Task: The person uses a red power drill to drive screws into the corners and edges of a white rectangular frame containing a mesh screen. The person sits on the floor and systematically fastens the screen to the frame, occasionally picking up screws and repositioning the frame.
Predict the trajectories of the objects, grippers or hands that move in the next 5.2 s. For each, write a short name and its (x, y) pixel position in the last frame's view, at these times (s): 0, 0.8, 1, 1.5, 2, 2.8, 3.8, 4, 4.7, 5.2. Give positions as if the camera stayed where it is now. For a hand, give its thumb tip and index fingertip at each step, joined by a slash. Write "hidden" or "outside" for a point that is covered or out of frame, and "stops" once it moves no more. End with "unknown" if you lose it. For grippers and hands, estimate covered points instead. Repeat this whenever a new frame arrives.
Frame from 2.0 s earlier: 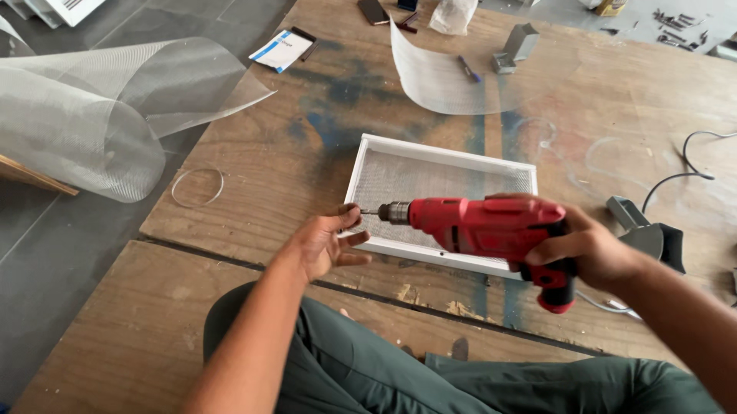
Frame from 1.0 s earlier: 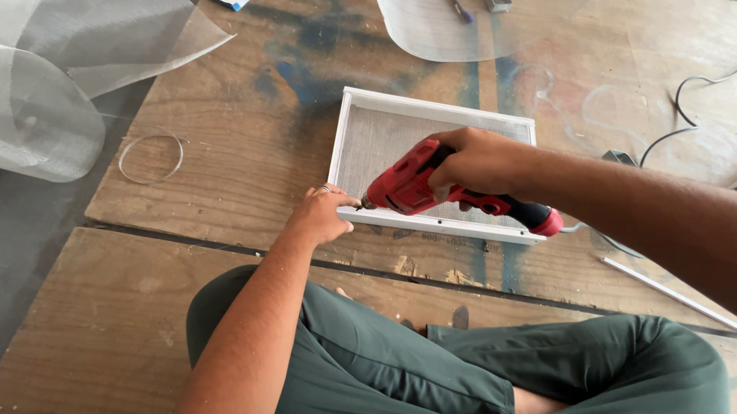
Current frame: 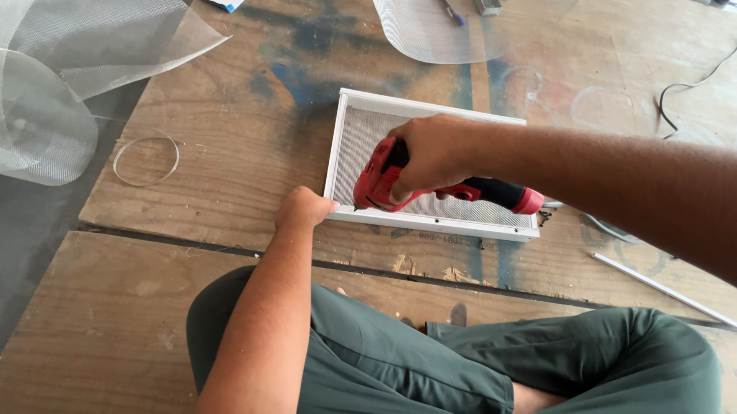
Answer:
red power drill: (391, 176) (389, 181) (388, 180) (384, 182) (376, 183) (374, 181) (371, 181) stops
right hand: (398, 203)/(395, 170) (403, 207)/(391, 171) (404, 208)/(390, 173) (407, 211)/(386, 168) (399, 211)/(378, 169) (399, 205)/(376, 167) (397, 205)/(374, 166) (397, 203)/(376, 171) stops

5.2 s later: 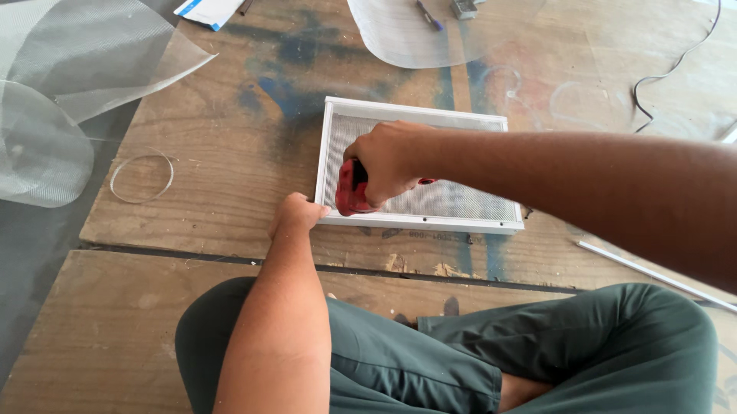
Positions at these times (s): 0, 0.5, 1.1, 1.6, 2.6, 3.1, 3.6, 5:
red power drill: (354, 187) (354, 189) (353, 187) (433, 180) (596, 209) (575, 208) (577, 213) (601, 199)
white frame with mesh screen: (417, 164) (417, 164) (419, 165) (420, 167) (420, 159) (370, 158) (388, 177) (452, 158)
left hand: (328, 210)/(302, 200) (330, 209)/(306, 201) (318, 194)/(314, 198) (319, 201)/(305, 196) (475, 254)/(474, 233) (285, 159)/(263, 174) (309, 151)/(293, 143) (501, 188)/(496, 184)
right hand: (384, 206)/(363, 180) (382, 201)/(360, 181) (378, 206)/(360, 177) (439, 194)/(429, 174) (621, 224)/(597, 204) (599, 220)/(572, 205) (602, 223)/(575, 208) (625, 215)/(596, 195)

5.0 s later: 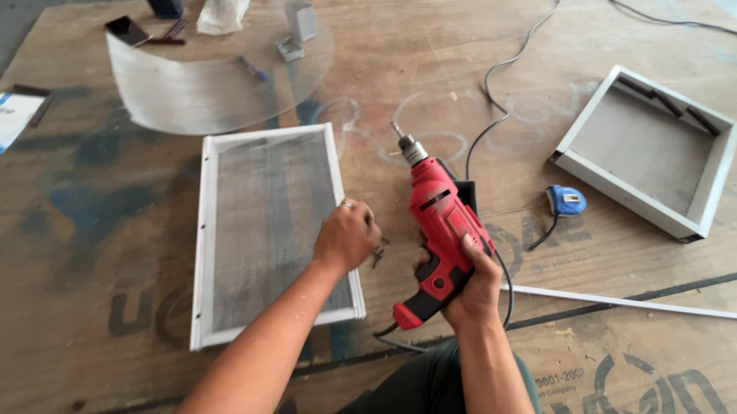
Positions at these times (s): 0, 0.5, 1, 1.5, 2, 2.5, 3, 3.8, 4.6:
red power drill: (444, 224) (393, 258) (366, 281) (363, 285) (422, 290) (410, 287) (407, 290) (379, 293) (371, 293)
small black screw: hidden (255, 263) (236, 277) (239, 287) (358, 303) stops
left hand: (370, 226)/(367, 222) (254, 269)/(258, 266) (237, 283)/(230, 271) (236, 292)/(232, 284) (354, 321)/(354, 303) (357, 321)/(354, 302) (358, 320)/(355, 302) (363, 328)/(359, 297) (364, 327)/(360, 296)
right hand: (466, 239)/(444, 218) (417, 271)/(398, 239) (388, 297)/(374, 266) (384, 307)/(370, 262) (427, 322)/(421, 260) (408, 321)/(414, 252) (410, 329)/(406, 255) (397, 332)/(371, 265) (398, 331)/(371, 266)

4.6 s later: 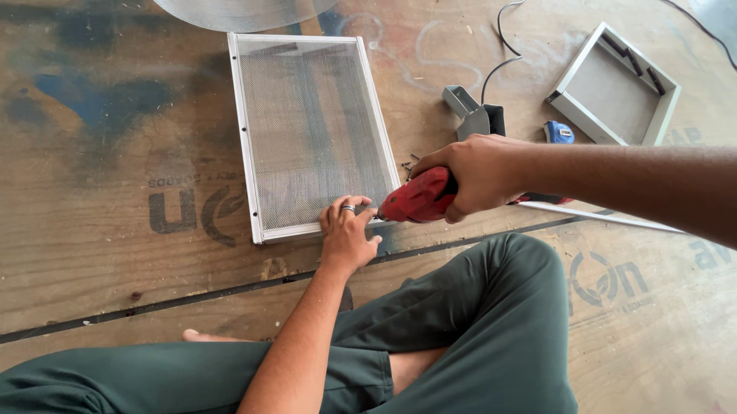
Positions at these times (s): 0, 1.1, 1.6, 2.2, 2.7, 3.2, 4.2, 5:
left hand: (379, 242)/(376, 214) (361, 232)/(369, 216) (364, 235)/(370, 217) (364, 240)/(370, 217) stops
right hand: (454, 225)/(418, 175) (460, 214)/(406, 181) (462, 218)/(412, 182) (463, 214)/(409, 185) (464, 208)/(405, 186) stops

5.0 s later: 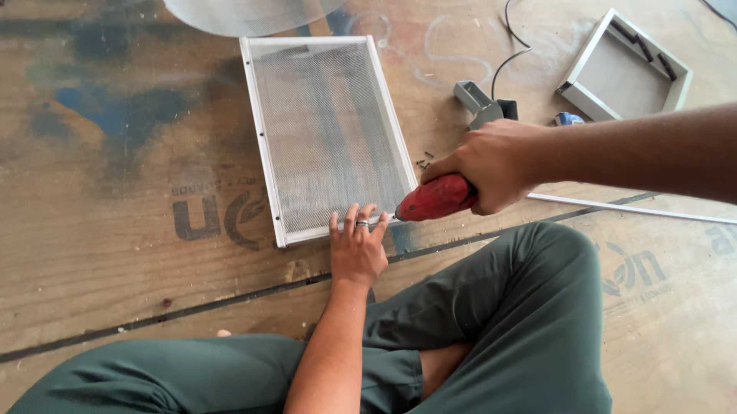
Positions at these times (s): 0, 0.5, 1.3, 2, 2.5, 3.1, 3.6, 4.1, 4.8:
red power drill: (439, 198) (436, 200) (429, 198) (428, 197) (423, 195) (419, 193) (452, 182) stops
left hand: (379, 240)/(384, 217) (375, 240)/(381, 214) (373, 242)/(378, 213) (371, 243)/(376, 212) (366, 241)/(371, 210) (362, 241)/(367, 206) (356, 244)/(366, 209) stops
right hand: (480, 207)/(418, 184) (479, 202)/(420, 188) (467, 199)/(417, 185) (469, 197)/(415, 185) (462, 204)/(415, 179) (454, 213)/(414, 176) (487, 207)/(453, 159) (486, 210)/(451, 169) (477, 201)/(455, 170)

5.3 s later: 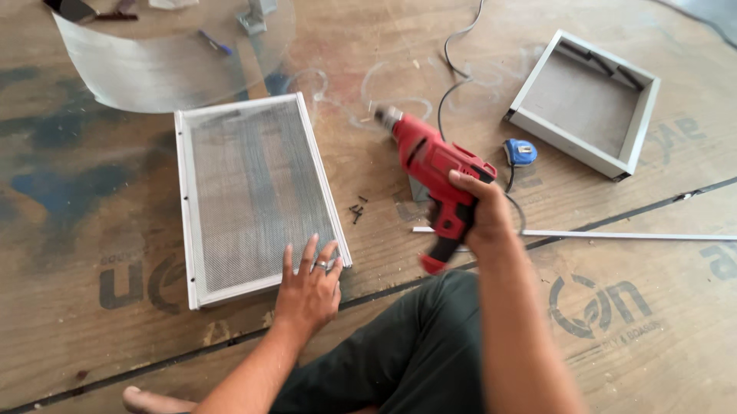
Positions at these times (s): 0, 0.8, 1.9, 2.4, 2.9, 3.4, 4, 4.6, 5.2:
red power drill: (443, 170) (430, 181) (330, 238) (342, 237) (344, 247) (333, 262) (315, 257) (275, 256) (266, 256)
small black screw: hidden hidden (216, 241) (238, 243) (269, 262) (292, 267) (290, 270) (234, 290) (234, 290)
left hand: (335, 287)/(338, 261) (358, 196)/(356, 196) (209, 248)/(219, 244) (222, 245)/(238, 241) (259, 260)/(269, 258) (284, 269)/(294, 265) (292, 273)/(298, 267) (265, 275)/(279, 284) (263, 275)/(273, 283)
right hand: (451, 177)/(444, 167) (442, 189)/(428, 185) (349, 257)/(333, 226) (363, 260)/(344, 217) (365, 269)/(343, 217) (347, 293)/(322, 232) (327, 287)/(305, 229) (298, 280)/(275, 232) (291, 278)/(267, 233)

